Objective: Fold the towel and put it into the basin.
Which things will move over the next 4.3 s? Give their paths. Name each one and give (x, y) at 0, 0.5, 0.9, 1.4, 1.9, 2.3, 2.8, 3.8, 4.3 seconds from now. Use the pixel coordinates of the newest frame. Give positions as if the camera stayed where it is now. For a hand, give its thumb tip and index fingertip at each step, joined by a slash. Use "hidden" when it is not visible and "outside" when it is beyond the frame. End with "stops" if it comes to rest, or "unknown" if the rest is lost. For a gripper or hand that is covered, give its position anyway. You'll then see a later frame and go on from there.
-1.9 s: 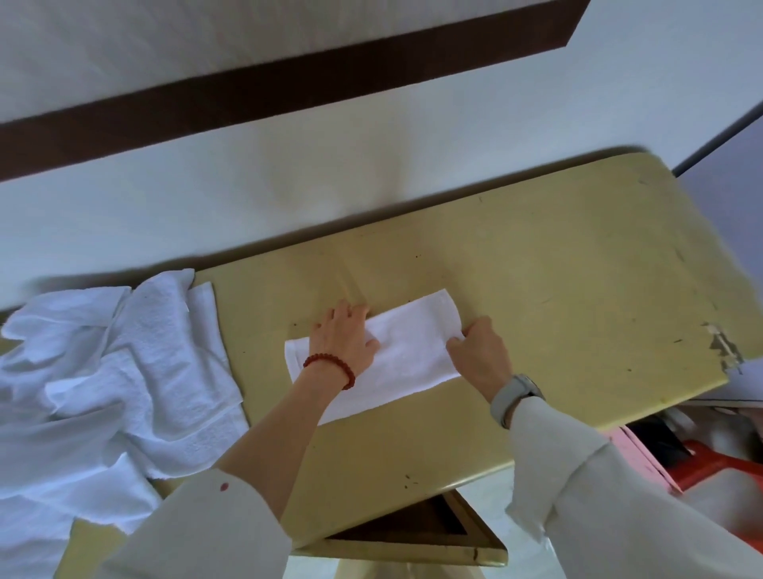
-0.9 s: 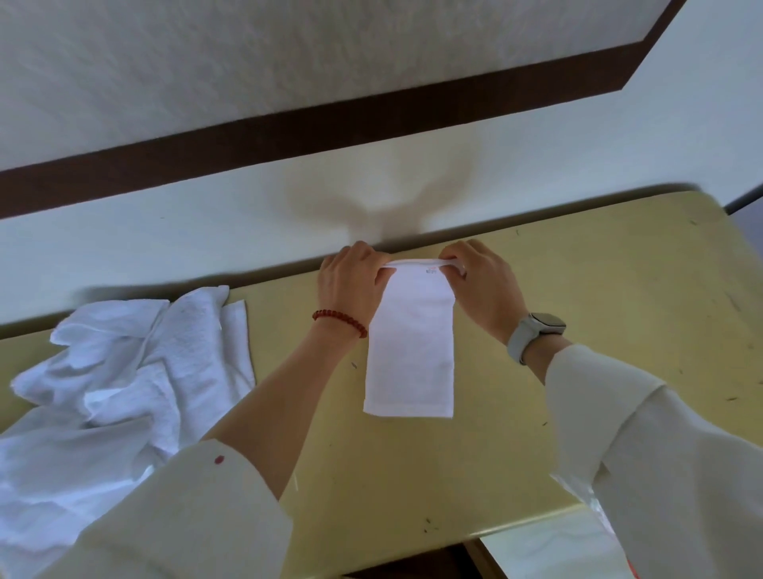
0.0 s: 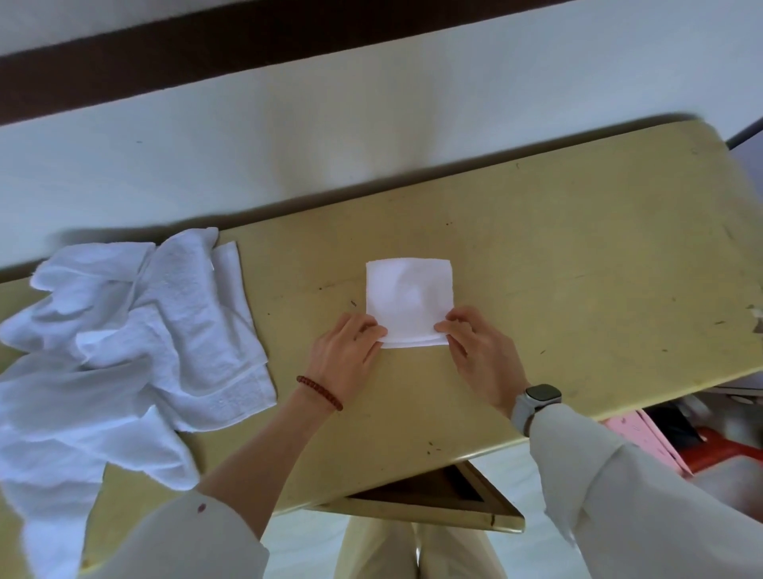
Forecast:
small white towel: (409, 302) (410, 304) (410, 302) (415, 302) (414, 303) (416, 302) (416, 304) (408, 303) (392, 318)
left hand: (377, 334)/(379, 337) (378, 340)/(379, 343) (390, 330)/(380, 337) (405, 322)/(416, 305) (407, 324)/(422, 306) (407, 317)/(423, 293) (412, 309)/(425, 280) (381, 317)/(364, 275) (354, 289)/(327, 273)
right hand: (451, 331)/(438, 330) (461, 351)/(439, 334) (466, 352)/(445, 336) (466, 262)/(451, 261) (450, 269)/(440, 259) (461, 294)/(457, 291) (455, 326)/(464, 323) (438, 294)/(441, 261) (423, 319)/(430, 306)

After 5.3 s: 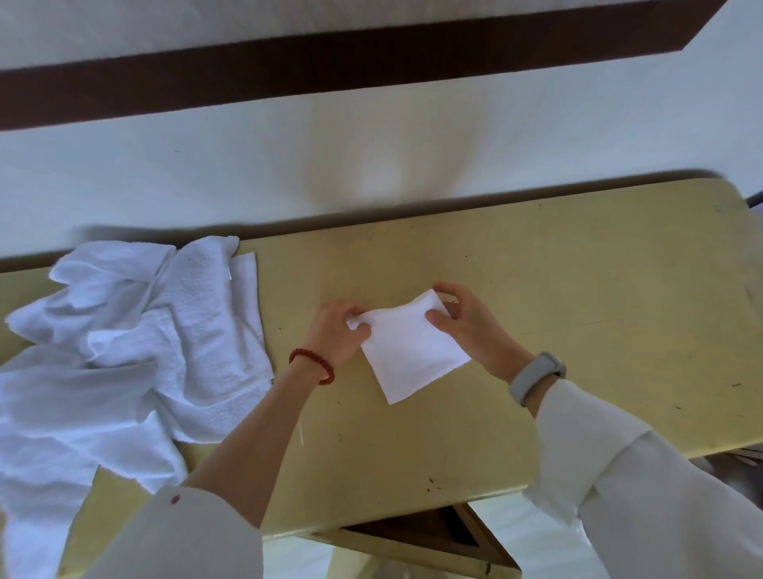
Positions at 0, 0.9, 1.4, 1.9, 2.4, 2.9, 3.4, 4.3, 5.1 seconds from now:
small white towel: (409, 346) (20, 565) hidden hidden hidden hidden hidden hidden hidden
left hand: (365, 323)/(369, 320) outside/(19, 463) unknown
right hand: (424, 310)/(425, 299) (167, 352)/(179, 328) unknown

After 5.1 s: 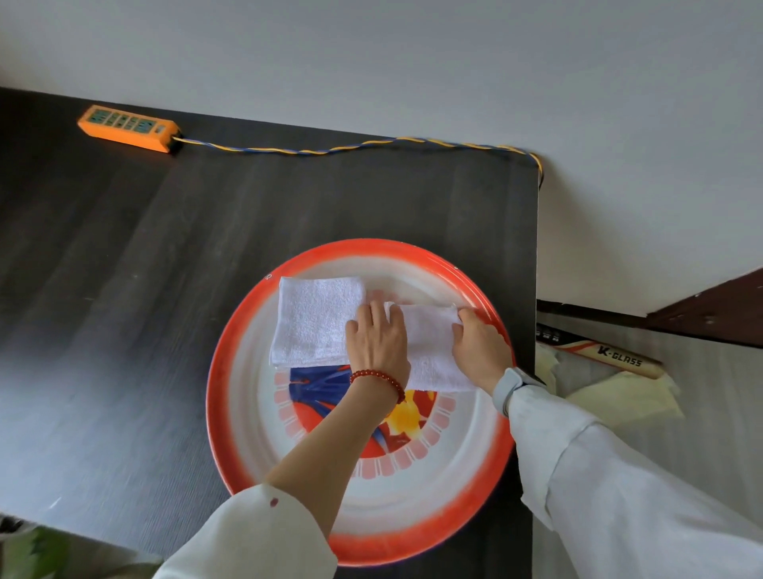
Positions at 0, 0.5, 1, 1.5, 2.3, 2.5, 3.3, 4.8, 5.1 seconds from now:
small white towel: (427, 346) (424, 346) (408, 347) (409, 349) (461, 514) hidden hidden hidden hidden
left hand: (386, 344)/(388, 303) (417, 355)/(398, 307) (409, 356)/(393, 308) (396, 346)/(383, 305) outside unknown
right hand: (454, 321)/(454, 308) (460, 351)/(453, 313) (420, 343)/(441, 327) (425, 349)/(440, 343) outside unknown

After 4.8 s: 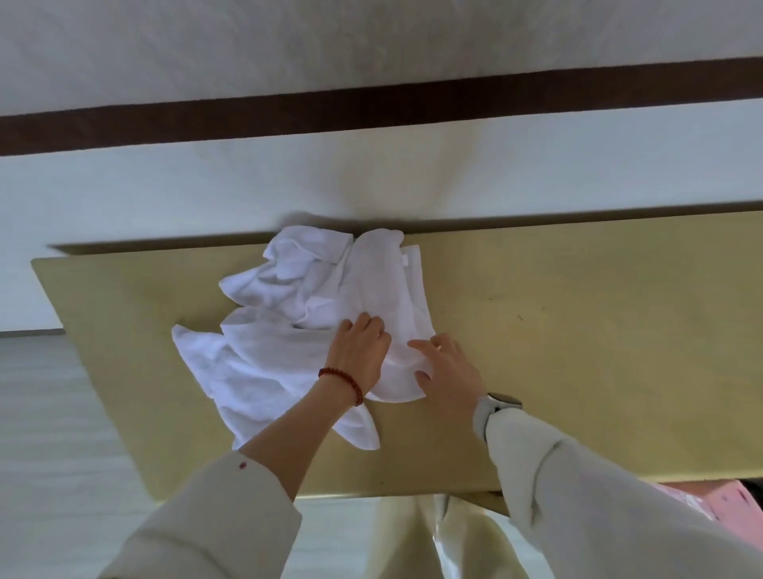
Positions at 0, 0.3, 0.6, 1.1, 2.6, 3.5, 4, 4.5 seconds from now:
small white towel: (377, 304) (446, 264) (575, 201) (759, 227) (559, 342) (563, 336) (560, 339) (566, 348)
left hand: (375, 346)/(381, 342) (428, 256)/(419, 257) (502, 173)/(475, 177) (556, 156)/(555, 153) (460, 292)/(456, 293) (505, 331)/(500, 312) (518, 345)/(503, 306) (513, 338)/(493, 314)
right hand: (420, 366)/(411, 338) (472, 263)/(467, 263) (693, 142)/(672, 150) outside (616, 317)/(605, 317) (582, 341)/(571, 318) (576, 347)/(574, 320) (607, 365)/(622, 372)

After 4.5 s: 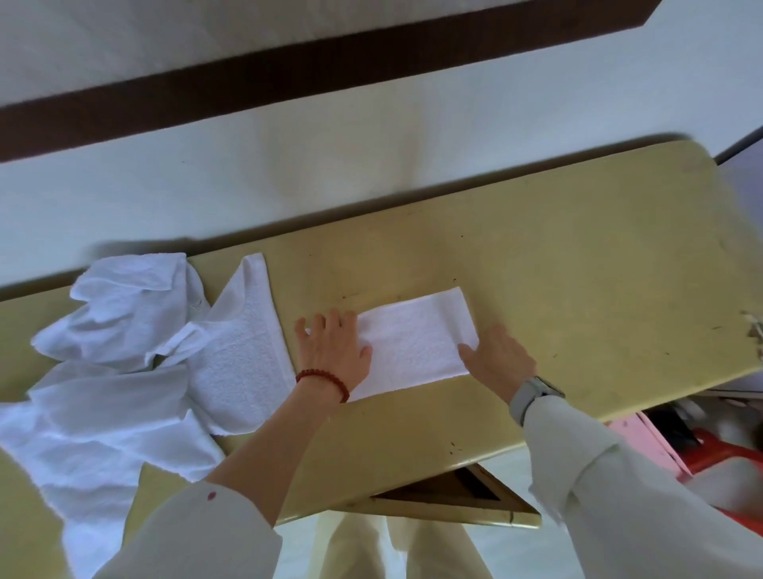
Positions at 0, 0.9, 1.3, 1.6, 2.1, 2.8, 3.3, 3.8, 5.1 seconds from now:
small white towel: (399, 344) (411, 324) (432, 278) (431, 294) (429, 307) (432, 308) (424, 310) (427, 310) outside
left hand: (367, 337)/(347, 314) (412, 256)/(422, 214) (408, 200)/(406, 193) (392, 296)/(402, 289) (396, 337)/(393, 343) (399, 311)/(400, 314) (417, 294)/(407, 262) (421, 300)/(416, 270) outside
right hand: (466, 343)/(484, 345) (462, 243)/(445, 227) (473, 214)/(474, 210) (477, 295)/(467, 288) (471, 341)/(461, 341) (483, 325)/(468, 313) (437, 294)/(440, 269) (440, 296)/(443, 280) outside

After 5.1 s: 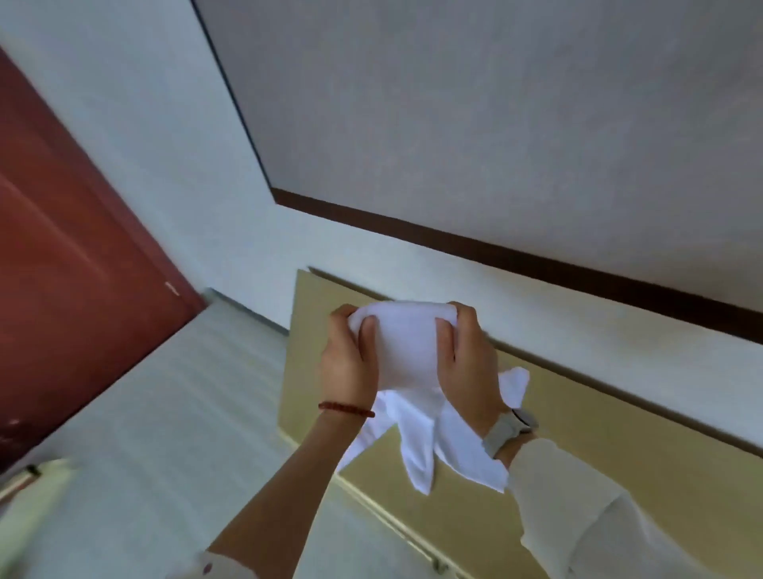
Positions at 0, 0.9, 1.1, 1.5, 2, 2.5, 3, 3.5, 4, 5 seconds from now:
small white towel: (405, 345) outside hidden hidden hidden outside outside outside outside hidden
right hand: (441, 318)/(438, 308) outside outside unknown

